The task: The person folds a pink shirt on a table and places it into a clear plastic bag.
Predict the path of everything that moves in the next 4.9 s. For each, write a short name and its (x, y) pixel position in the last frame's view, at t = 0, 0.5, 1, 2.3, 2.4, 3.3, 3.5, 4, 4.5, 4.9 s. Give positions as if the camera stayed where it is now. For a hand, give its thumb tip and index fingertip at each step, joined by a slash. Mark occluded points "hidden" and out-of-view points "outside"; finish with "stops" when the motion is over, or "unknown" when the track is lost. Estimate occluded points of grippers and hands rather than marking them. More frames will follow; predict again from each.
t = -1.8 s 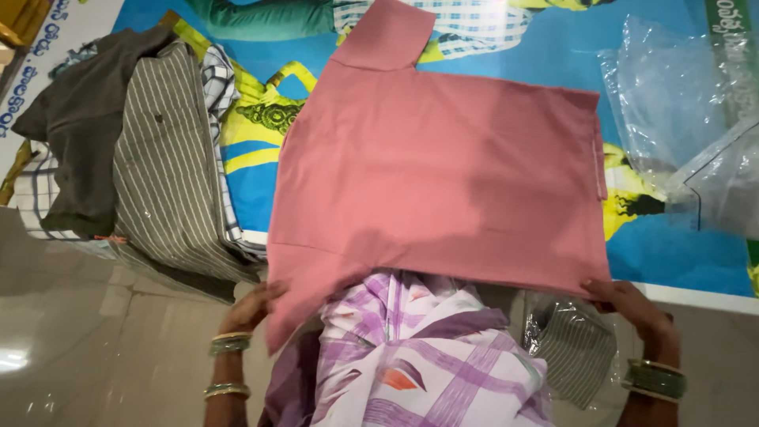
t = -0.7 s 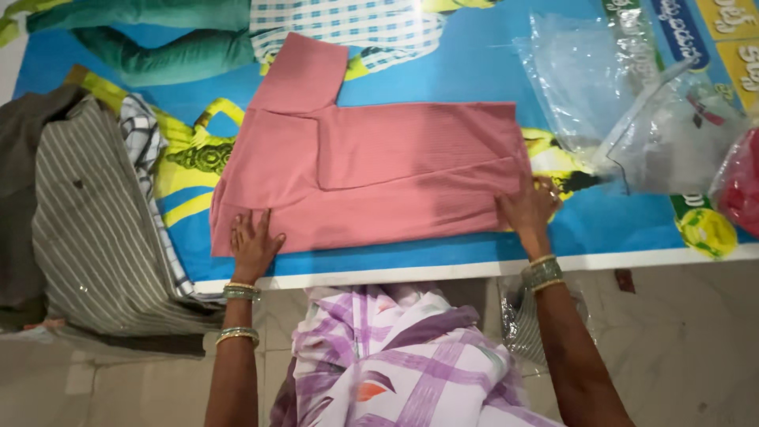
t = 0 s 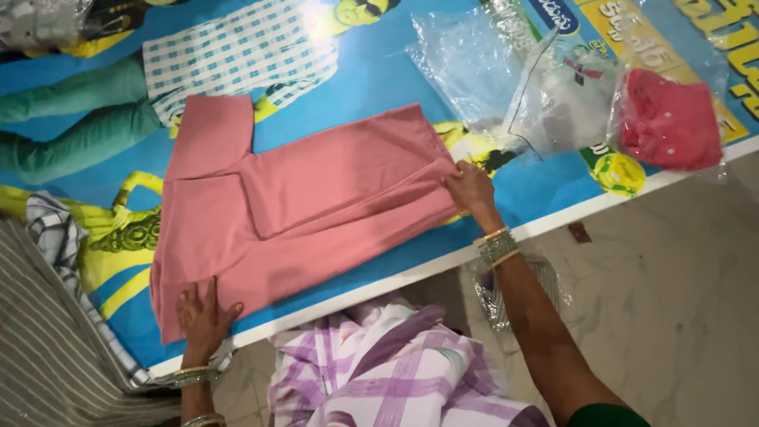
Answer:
pink shirt: (302, 213) (300, 210) (301, 209) (310, 208) (309, 208) (312, 210) (315, 210) (334, 208) (325, 204) (314, 207)
left hand: (242, 304)/(212, 275) (244, 303)/(214, 274) (243, 302)/(213, 274) (231, 267)/(210, 254) (298, 248)/(281, 230) (216, 293)/(189, 277) (192, 263)/(183, 254) (196, 232)/(185, 236) (178, 236)/(174, 240) (187, 298)/(185, 306)
right hand: (441, 177)/(456, 171) (434, 184)/(433, 154) (439, 175)/(449, 156) (410, 194)/(415, 176) (350, 228)/(351, 198) (410, 190)/(411, 166) (411, 191)/(412, 169) (327, 208)/(322, 200) (246, 220)/(260, 217) (262, 276)/(256, 261)

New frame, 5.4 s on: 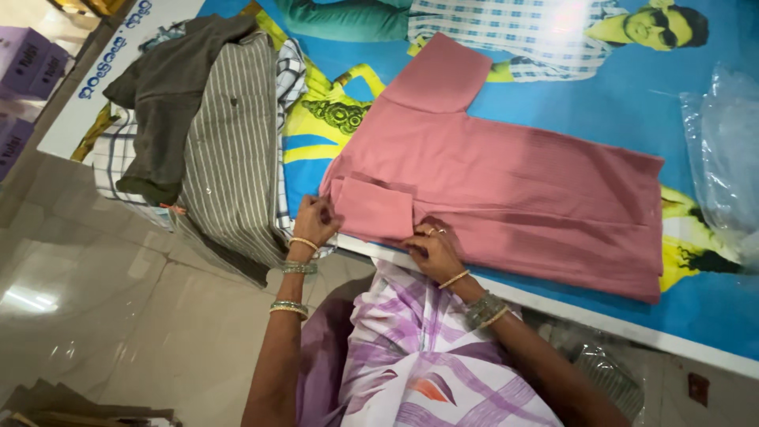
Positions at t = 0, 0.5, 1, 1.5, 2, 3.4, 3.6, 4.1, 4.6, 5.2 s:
pink shirt: (492, 190) (480, 190) (480, 192) (485, 187) (479, 187) (482, 212) (480, 210) (488, 217) (498, 220) (497, 221)
left hand: (341, 220)/(329, 210) (414, 210)/(392, 174) (406, 205)/(391, 176) (395, 193)/(381, 173) (434, 149)/(438, 127) (350, 180)/(343, 176) (357, 165)/(345, 155) (359, 146)/(346, 133) (374, 166)/(380, 147) (384, 150)/(374, 145)
right hand: (411, 249)/(406, 243) (433, 226)/(453, 195) (579, 225)/(615, 212) (625, 231)/(641, 215) (605, 182)/(632, 160) (638, 246)/(632, 242) (627, 236)/(620, 230) (479, 183)/(478, 169) (433, 171)/(439, 143) (439, 167)/(447, 151)

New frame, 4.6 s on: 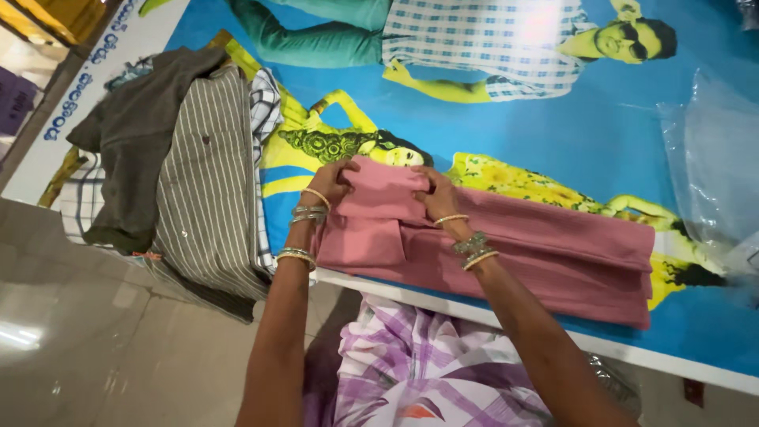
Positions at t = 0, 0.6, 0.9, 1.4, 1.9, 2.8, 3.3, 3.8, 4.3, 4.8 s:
pink shirt: (480, 241) (479, 243) (474, 242) (459, 233) (460, 236) (439, 234) (406, 228) (405, 232) (462, 255) (429, 234)
left hand: (353, 192)/(357, 172) (361, 178)/(350, 172) (361, 178)/(349, 164) (393, 203)/(378, 177) (390, 204)/(376, 177) (478, 227)/(484, 222) (467, 223)/(466, 219) (450, 233)/(438, 200) (505, 281)/(493, 242) (452, 221)/(451, 211)
right hand: (412, 195)/(416, 167) (417, 192)/(424, 176) (423, 189)/(429, 169) (455, 206)/(481, 185) (588, 242)/(623, 227) (573, 230)/(592, 226) (520, 231)/(532, 215) (504, 252)/(538, 221) (565, 283)/(570, 266) (505, 268)/(523, 229)

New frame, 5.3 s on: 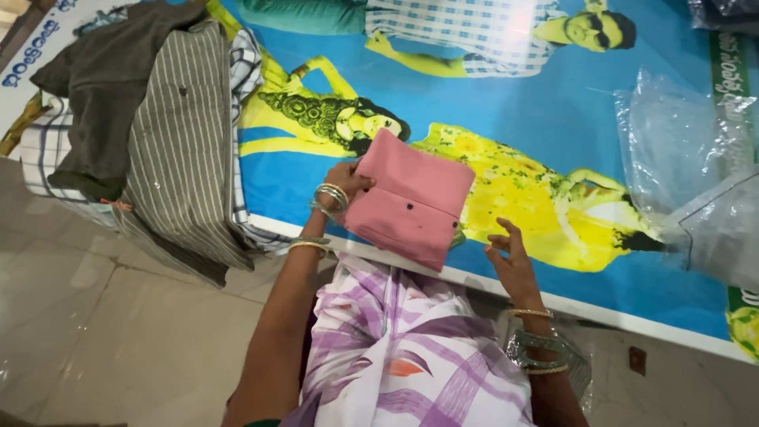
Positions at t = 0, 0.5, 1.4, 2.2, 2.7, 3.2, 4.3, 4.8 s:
pink shirt: (409, 202) (463, 134) (445, 201) (447, 201) (444, 199) (442, 205) stops
left hand: (373, 180)/(366, 161) (451, 173)/(469, 154) (418, 203)/(414, 184) (439, 213)/(447, 194) (433, 218)/(444, 198) (434, 227)/(445, 205) (431, 209)/(440, 202) (416, 196)/(416, 187)
right hand: (488, 249)/(501, 223) (495, 254)/(494, 242) (475, 178)/(482, 172) (463, 185)/(460, 170) (456, 183)/(454, 172) (457, 156)/(454, 139) (444, 193)/(448, 158) (458, 184)/(457, 161)

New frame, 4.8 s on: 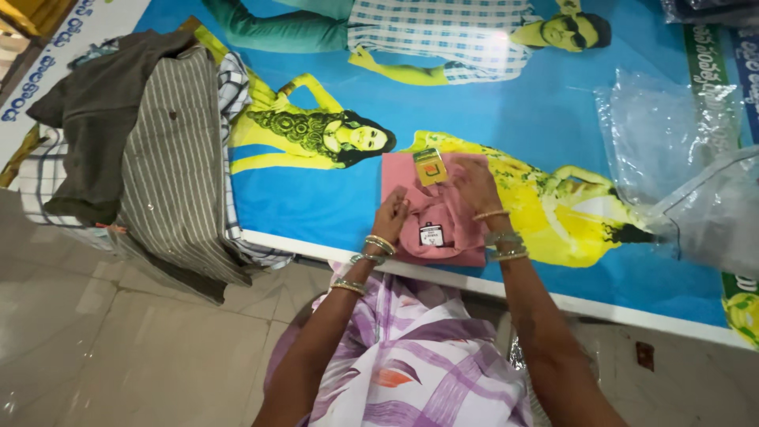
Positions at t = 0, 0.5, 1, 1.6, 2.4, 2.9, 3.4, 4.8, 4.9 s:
clear plastic bag: (664, 140) (664, 140) (664, 140) (664, 140) (664, 140) (664, 140) (668, 134) (546, 132) (546, 132)
left hand: (408, 201)/(409, 192) (408, 185)/(406, 184) (423, 188)/(424, 176) (426, 201)/(440, 184) (437, 219)/(439, 181) (434, 218)/(433, 183) (434, 218)/(432, 183) (465, 219)/(473, 202) (462, 219)/(472, 202)
right hand: (449, 186)/(447, 163) (451, 193)/(452, 190) (451, 206)/(459, 185) (451, 218)/(473, 185) (433, 239)/(449, 210) (488, 205)/(502, 184) (597, 183)/(624, 170) (542, 213)/(546, 207) (592, 205)/(610, 194)

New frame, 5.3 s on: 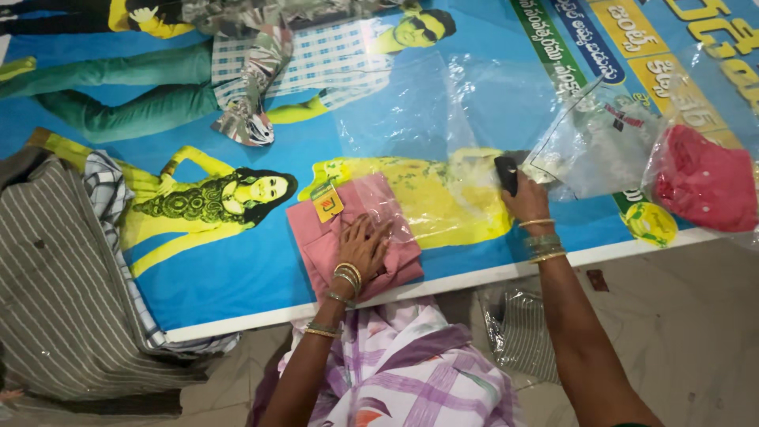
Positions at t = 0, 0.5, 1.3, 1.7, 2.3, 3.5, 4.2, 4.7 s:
black keypad phone: (508, 176) (517, 184) (515, 182) (517, 183) (515, 182) (537, 184) (545, 173) (548, 173)
left hand: (387, 242)/(389, 221) (385, 239)/(389, 217) (385, 237)/(388, 215) (379, 225)/(383, 210) (380, 229)/(378, 211) (380, 231)/(378, 212) (380, 235)/(378, 212) (374, 226)/(375, 210)
right hand: (505, 189)/(518, 172) (532, 186)/(517, 184) (527, 184)/(521, 179) (528, 183)/(522, 180) (528, 181)/(521, 183) (536, 182)/(550, 184) (531, 177)/(563, 167) (530, 183)/(571, 166)

